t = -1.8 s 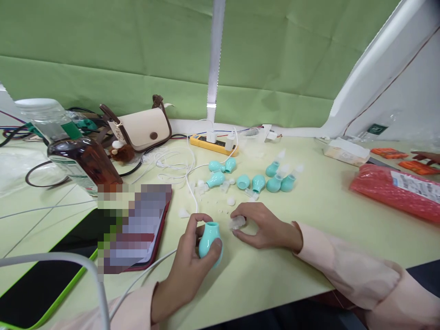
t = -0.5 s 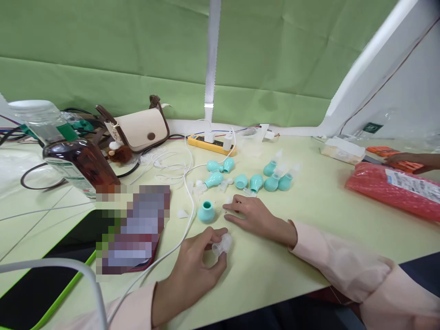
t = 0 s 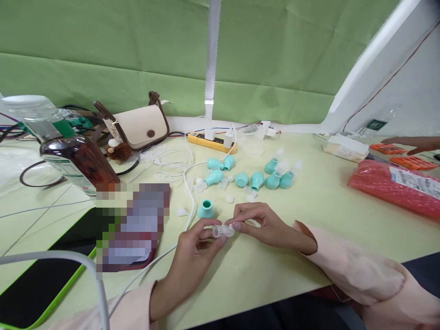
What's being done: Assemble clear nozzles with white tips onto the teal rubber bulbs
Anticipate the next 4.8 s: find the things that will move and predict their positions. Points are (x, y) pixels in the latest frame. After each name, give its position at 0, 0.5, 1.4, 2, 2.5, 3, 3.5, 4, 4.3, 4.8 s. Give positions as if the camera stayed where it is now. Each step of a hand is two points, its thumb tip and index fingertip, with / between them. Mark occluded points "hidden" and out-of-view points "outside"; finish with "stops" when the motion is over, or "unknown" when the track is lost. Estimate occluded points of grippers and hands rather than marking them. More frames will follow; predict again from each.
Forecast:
clear plastic nozzle: (222, 231) (225, 236) (226, 236) (226, 236) (223, 236) (225, 236) (226, 240) (220, 241) (222, 237) (223, 238)
left hand: (227, 239)/(223, 228) (228, 243)/(226, 231) (231, 243)/(226, 231) (231, 241)/(229, 235) (228, 238)/(227, 231) (228, 239)/(227, 232) (229, 247)/(228, 234) (225, 245)/(225, 241) (224, 244)/(227, 233) (225, 244)/(227, 236)
right hand: (234, 227)/(225, 230) (233, 238)/(222, 232) (235, 242)/(220, 229) (236, 243)/(219, 227) (231, 245)/(220, 224) (232, 244)/(223, 229) (231, 250)/(221, 229) (255, 189)/(252, 185) (248, 197)/(247, 192) (247, 189)/(250, 189)

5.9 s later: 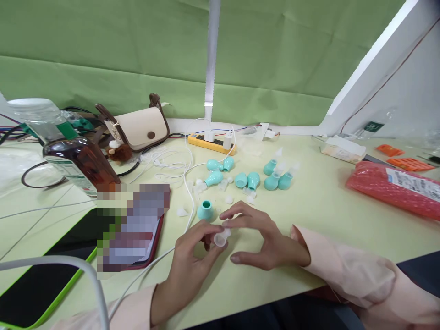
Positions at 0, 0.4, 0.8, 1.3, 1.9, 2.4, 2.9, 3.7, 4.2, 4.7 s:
teal rubber bulb: (205, 211) (205, 211) (207, 212) (214, 222) (212, 240) (211, 245) (212, 241) (205, 240) (206, 245) (207, 248)
clear plastic nozzle: (221, 238) (224, 232) (212, 223) (237, 215) (236, 225) (234, 237) (231, 234) (223, 228) (228, 236) (229, 242)
white cone tip: (250, 200) (250, 200) (250, 200) (250, 200) (250, 200) (250, 200) (250, 200) (249, 195) (245, 225) (243, 236)
left hand: (222, 242)/(224, 235) (218, 240)/(214, 221) (212, 227)/(210, 202) (214, 226)/(221, 214) (223, 239)/(226, 224) (231, 248)/(226, 242) (227, 243)/(223, 240) (221, 238)/(220, 227) (225, 242)/(225, 235) (227, 248)/(227, 248)
right hand: (234, 263)/(222, 227) (233, 227)/(225, 221) (222, 243)/(213, 214) (237, 225)/(237, 209) (241, 236)/(234, 218) (242, 248)/(231, 233) (233, 247)/(230, 232) (247, 200)/(244, 197) (247, 236)/(241, 225) (244, 248)/(236, 239)

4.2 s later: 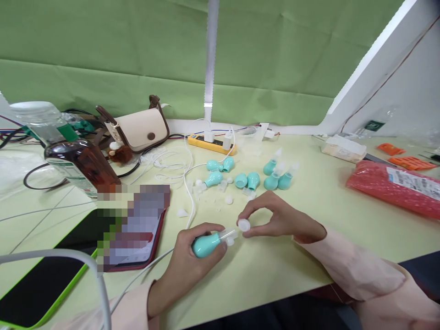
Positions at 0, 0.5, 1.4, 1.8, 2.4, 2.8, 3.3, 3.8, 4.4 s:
teal rubber bulb: (206, 245) (207, 248) (210, 253) (217, 233) (251, 166) stops
clear plastic nozzle: (228, 237) (229, 242) (230, 244) (236, 218) (255, 156) stops
white cone tip: (244, 225) (242, 236) (241, 239) (246, 209) (258, 147) stops
clear plastic nozzle: (250, 193) (250, 193) (250, 193) (250, 193) (250, 193) (251, 193) (253, 193) (254, 193) (219, 228)
left hand: (225, 242)/(225, 235) (227, 248)/(227, 248) (226, 251)/(231, 244) (224, 244)/(215, 211) (215, 240)/(217, 219) (215, 241)/(224, 234) (219, 247)/(226, 252) (219, 246)/(227, 250) (224, 234)/(227, 222)
right hand: (247, 236)/(240, 225) (244, 248)/(236, 240) (244, 254)/(239, 241) (250, 203)/(248, 209) (257, 148)/(260, 148) (249, 188)/(249, 187) (252, 192)/(252, 195) (256, 196)/(249, 192) (227, 232)/(217, 225)

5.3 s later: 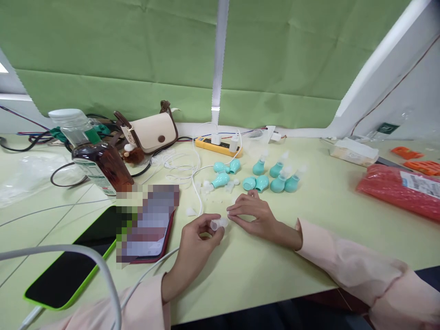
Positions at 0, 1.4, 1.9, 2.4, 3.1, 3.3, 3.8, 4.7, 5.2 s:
teal rubber bulb: (261, 182) (261, 182) (261, 182) (261, 182) (261, 182) (261, 182) (261, 186) (256, 186) (254, 215)
clear plastic nozzle: (219, 224) (227, 227) (226, 229) (226, 230) (222, 222) (223, 224) (223, 225) (220, 220) (226, 226)
left hand: (225, 228)/(222, 220) (232, 231)/(232, 221) (229, 226)/(231, 224) (232, 234)/(225, 233) (229, 226)/(225, 219) (230, 226)/(227, 223) (231, 229)/(227, 219) (228, 223)/(221, 215) (233, 232)/(234, 232)
right hand: (231, 215)/(229, 218) (232, 239)/(225, 220) (231, 239)/(224, 222) (232, 240)/(224, 228) (236, 206)/(235, 199) (253, 182)/(250, 180) (256, 190)/(249, 178) (253, 193)/(248, 178) (249, 227)/(244, 216)

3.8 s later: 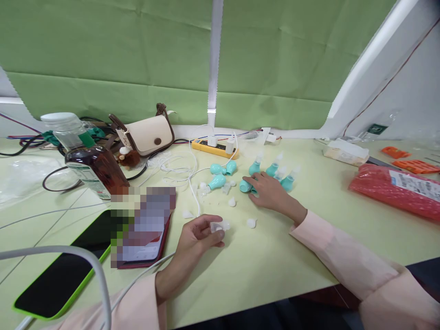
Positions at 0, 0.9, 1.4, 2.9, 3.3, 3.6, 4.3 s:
teal rubber bulb: (256, 187) (249, 188) (246, 218) (244, 225) (244, 229) (246, 231) (213, 236)
clear plastic nozzle: (219, 226) (216, 223) (222, 229) (219, 234) (221, 237) (224, 239) (210, 214)
left hand: (227, 230)/(223, 221) (224, 224)/(218, 217) (229, 233)/(231, 233) (226, 243)/(229, 228) (225, 241)/(226, 228) (227, 245)/(229, 232) (214, 219)/(220, 219)
right hand: (252, 191)/(245, 179) (248, 194)/(244, 180) (245, 228)/(240, 217) (237, 250)/(231, 214) (233, 217)/(238, 228) (231, 221)/(239, 231) (241, 208)/(236, 193)

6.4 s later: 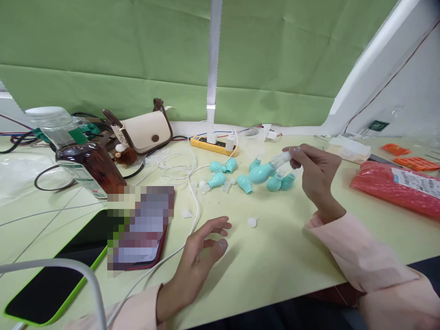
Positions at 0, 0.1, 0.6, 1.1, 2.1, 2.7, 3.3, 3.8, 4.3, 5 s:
clear plastic nozzle: (277, 162) (276, 158) (272, 162) (268, 165) stops
white cone tip: (287, 156) (283, 153) (277, 156) (271, 159) stops
clear plastic nozzle: (227, 186) (227, 186) (227, 186) (227, 188) (224, 249) (227, 250) (215, 234) (218, 234) stops
left hand: (225, 239)/(230, 220) (226, 238)/(232, 226) (228, 247)/(234, 246) (229, 248)/(234, 249) (228, 249)/(231, 245) (235, 256)/(236, 247) (225, 236)/(223, 229) (229, 236)/(227, 230) stops
right hand: (292, 151)/(284, 156) (285, 150)/(278, 155) (262, 167)/(263, 155) (234, 192)/(226, 189) (219, 205)/(214, 197) (205, 202)/(200, 201) (222, 215)/(224, 220) (225, 225)/(226, 228) (231, 228)/(221, 229) (228, 230)/(220, 230)

